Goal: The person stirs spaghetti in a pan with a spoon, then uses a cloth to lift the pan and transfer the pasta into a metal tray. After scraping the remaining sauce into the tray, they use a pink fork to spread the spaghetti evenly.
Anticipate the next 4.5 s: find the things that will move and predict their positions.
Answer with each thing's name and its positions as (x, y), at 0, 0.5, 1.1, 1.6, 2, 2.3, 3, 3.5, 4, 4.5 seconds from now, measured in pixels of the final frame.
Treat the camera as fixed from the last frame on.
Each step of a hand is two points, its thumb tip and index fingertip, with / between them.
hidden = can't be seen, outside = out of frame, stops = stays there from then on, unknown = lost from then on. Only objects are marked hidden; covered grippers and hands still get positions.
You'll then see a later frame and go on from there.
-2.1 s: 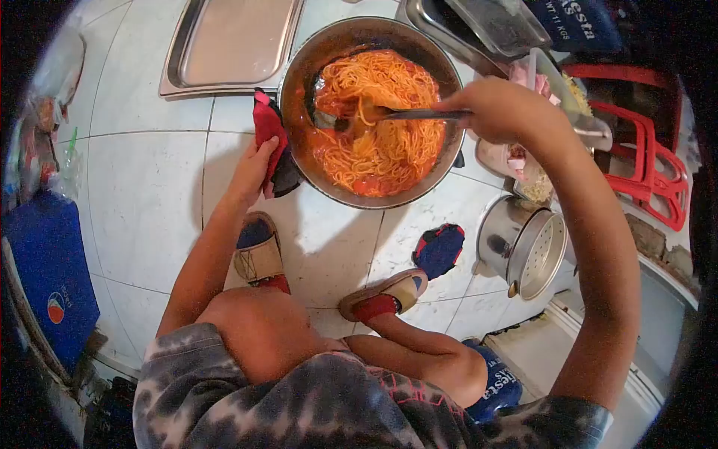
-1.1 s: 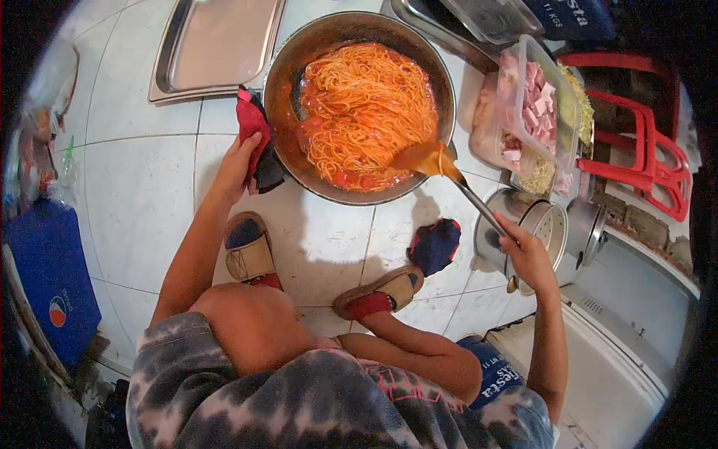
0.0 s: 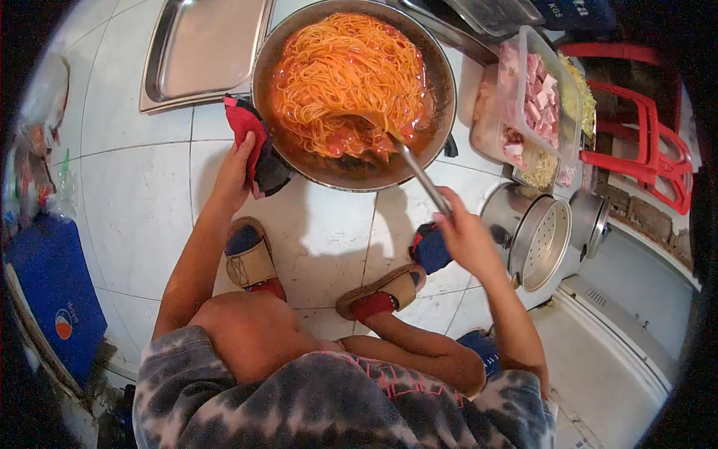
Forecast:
long metal serving spoon: (413, 164) (444, 55) (408, 144) (405, 142) (410, 182) (418, 194) (429, 151) (405, 57) (360, 97) (445, 137)
right hand: (436, 217)/(442, 193) (464, 87)/(468, 83) (407, 136)/(399, 136) (424, 187)/(424, 165) (432, 237)/(435, 209) (440, 245)/(443, 219) (443, 191)/(445, 172) (416, 77)/(420, 64) (404, 121)/(384, 95) (504, 158)/(474, 134)

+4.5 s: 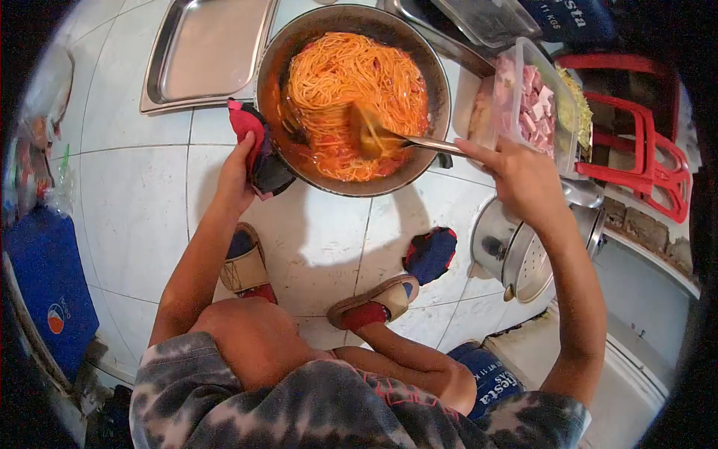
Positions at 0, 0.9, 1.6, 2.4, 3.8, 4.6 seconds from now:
long metal serving spoon: (440, 146) (394, 199) (440, 79) (382, 192) (394, 184) (398, 171)
red and grey pot holder: (258, 148) (272, 150) (273, 147) (272, 143) (261, 155) (263, 150)
left hand: (249, 132)/(270, 135) (273, 143)/(278, 133) (276, 142)/(279, 132) (280, 151)/(277, 133) (250, 141)/(273, 145) (251, 129)/(278, 131)
right hand: (498, 167)/(468, 144) (409, 229)/(411, 211) (453, 108)/(459, 99) (389, 170)/(379, 172) (413, 236)/(418, 198) (400, 198)/(402, 181)

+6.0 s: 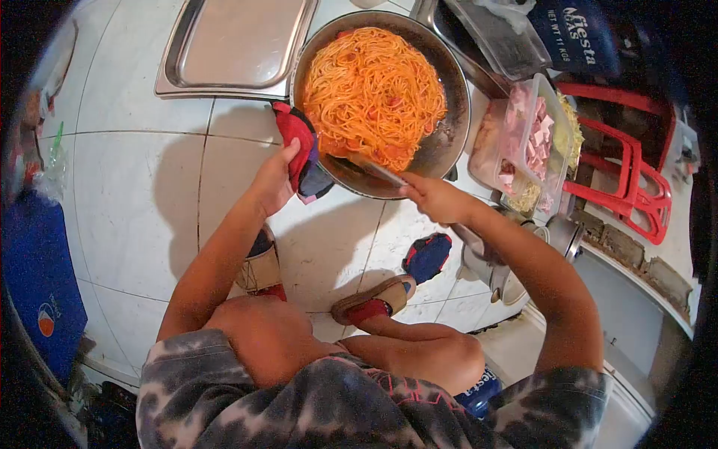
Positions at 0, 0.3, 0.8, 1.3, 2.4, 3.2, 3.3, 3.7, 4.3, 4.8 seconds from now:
large metal wok: (380, 104) (380, 104) (385, 105) (392, 109) (414, 119) (389, 114) (383, 120) (376, 119) stops
long metal serving spoon: (395, 180) (394, 166) (383, 122) (439, 153) (439, 209) (490, 195) (489, 193) (455, 200) (456, 196) (444, 172)
red and grey pot holder: (301, 150) (299, 144) (294, 119) (297, 117) (324, 213) (322, 178) (314, 186) (294, 191) stops
left hand: (297, 136)/(312, 135) (296, 134)/(308, 131) (300, 126)/(299, 113) (306, 124)/(305, 110) (351, 210)/(367, 212) (355, 184)/(358, 176) (347, 190)/(350, 182) (292, 228)/(284, 205) (182, 82)/(167, 77) (137, 59)/(129, 50)
right hand: (403, 190)/(399, 180) (405, 176)/(411, 172) (403, 143)/(403, 141) (450, 168)/(438, 171) (454, 230)/(437, 229) (501, 226)/(483, 218) (500, 226)/(482, 218) (474, 233)/(459, 225) (476, 234)/(460, 233) (477, 211)/(464, 214)

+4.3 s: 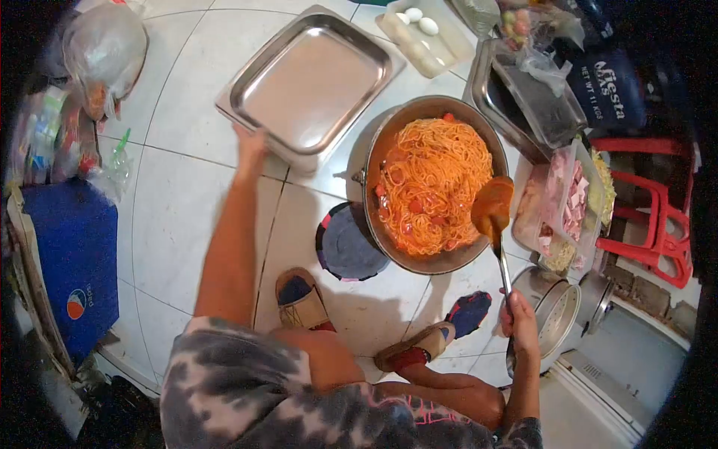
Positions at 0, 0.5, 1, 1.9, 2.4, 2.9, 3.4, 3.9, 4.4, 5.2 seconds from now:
long metal serving spoon: (501, 260) (491, 238) (495, 242) (507, 193) (515, 189) (508, 205) (511, 237) (526, 225) (524, 225) (522, 200)
red and grey pot holder: (350, 240) (350, 240) (348, 231) (391, 279) (397, 270) (408, 273) (403, 264) (402, 268) (406, 266) (366, 261)
left hand: (263, 127)/(246, 117) (218, 93)/(209, 82) (347, 260)/(359, 244) (398, 274)/(409, 260) (425, 267)/(429, 261) (427, 272)/(431, 261) (428, 265)/(428, 255) (427, 275)/(432, 264) (425, 265)/(429, 259) (389, 262)/(394, 257)
right hand: (516, 293)/(502, 292) (519, 275)/(508, 277) (514, 267)/(507, 264) (528, 223)/(515, 218) (532, 216)/(518, 210) (526, 228)/(513, 225) (520, 250)/(505, 257) (535, 238)/(518, 243) (533, 240)/(517, 244) (539, 235)/(528, 232)

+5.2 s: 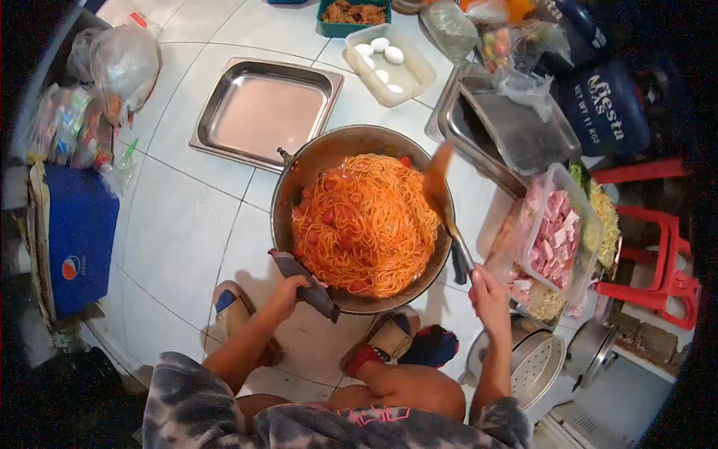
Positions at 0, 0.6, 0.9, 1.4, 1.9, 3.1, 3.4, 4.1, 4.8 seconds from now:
large metal wok: (362, 219) (320, 242) (286, 251) (232, 247) (232, 236) (229, 242) (229, 241) (222, 261) (211, 298)
long metal serving spoon: (454, 230) (343, 115) (326, 118) (391, 131) (418, 162) (378, 250) stops
red and grey pot holder: (305, 284) (259, 304) (236, 319) (200, 319) (182, 296) (178, 292) (181, 293) (168, 312) (153, 343)
navy pot holder with red trim: (431, 346) (431, 346) (431, 346) (431, 346) (431, 346) (377, 326) (293, 317) (279, 308) (272, 341)
rectangular steel tray: (267, 112) (267, 112) (268, 107) (314, 110) (338, 148) (292, 228) stops
spaghetti in red sauce: (366, 226) (326, 246) (297, 254) (243, 243) (241, 233) (244, 234) (245, 232) (237, 245) (233, 251)
left hand: (306, 283)/(313, 280) (260, 302)/(271, 299) (237, 319)/(246, 313) (200, 320)/(213, 316) (182, 297)/(193, 294) (178, 289)/(187, 288) (180, 290)/(187, 284) (164, 308)/(165, 295) (146, 338)/(146, 335)
right hand: (475, 273)/(468, 270) (370, 135)/(370, 125) (353, 128)/(344, 120) (434, 130)/(416, 122) (459, 179)/(449, 165) (381, 326)/(377, 319) (299, 306)/(297, 290) (291, 304)/(287, 284) (284, 337)/(282, 329)

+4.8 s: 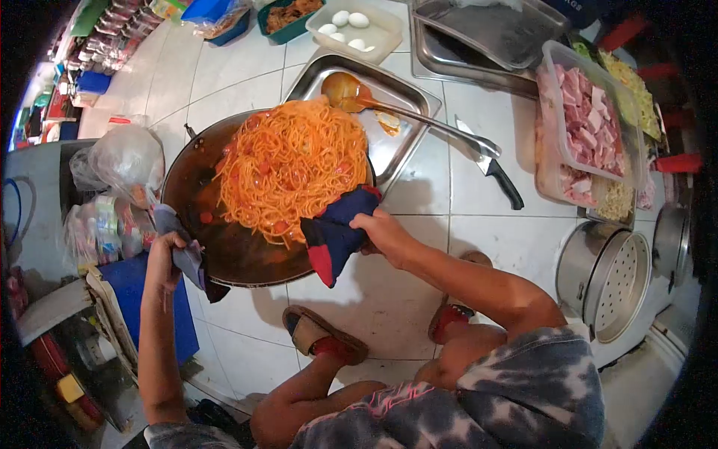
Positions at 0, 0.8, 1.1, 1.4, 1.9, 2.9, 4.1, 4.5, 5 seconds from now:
large metal wok: (267, 196) (211, 192) (220, 180) (204, 172) (205, 130) (218, 111) (201, 112) (193, 117) (200, 115)
long metal serving spoon: (406, 113) (406, 113) (406, 113) (406, 113) (406, 113) (406, 113) (380, 150) (375, 132) (378, 140)
red and grey pot holder: (187, 253) (119, 206) (114, 184) (97, 160) (98, 105) (100, 87) (89, 93) stops
navy pot holder with red trim: (338, 232) (295, 247) (298, 243) (283, 245) (277, 230) (390, 287) stops
spaghetti in red sauce: (292, 168) (304, 147) (318, 140) (319, 143) (343, 133) stops
left hand: (180, 242)/(181, 240) (117, 182)/(121, 182) (113, 160)/(123, 164) (100, 128)/(103, 142) (108, 66)/(116, 66) (109, 42)/(113, 33) (103, 49)/(110, 35) (99, 57)/(107, 43) (97, 58)/(104, 43)
right hand: (353, 221)/(349, 224) (310, 235)/(302, 246) (316, 232)/(306, 243) (303, 234)/(290, 246) (296, 224)/(282, 235) (385, 247)/(385, 236) (391, 161)/(405, 167) (422, 168)/(418, 154) (422, 174)/(417, 144)

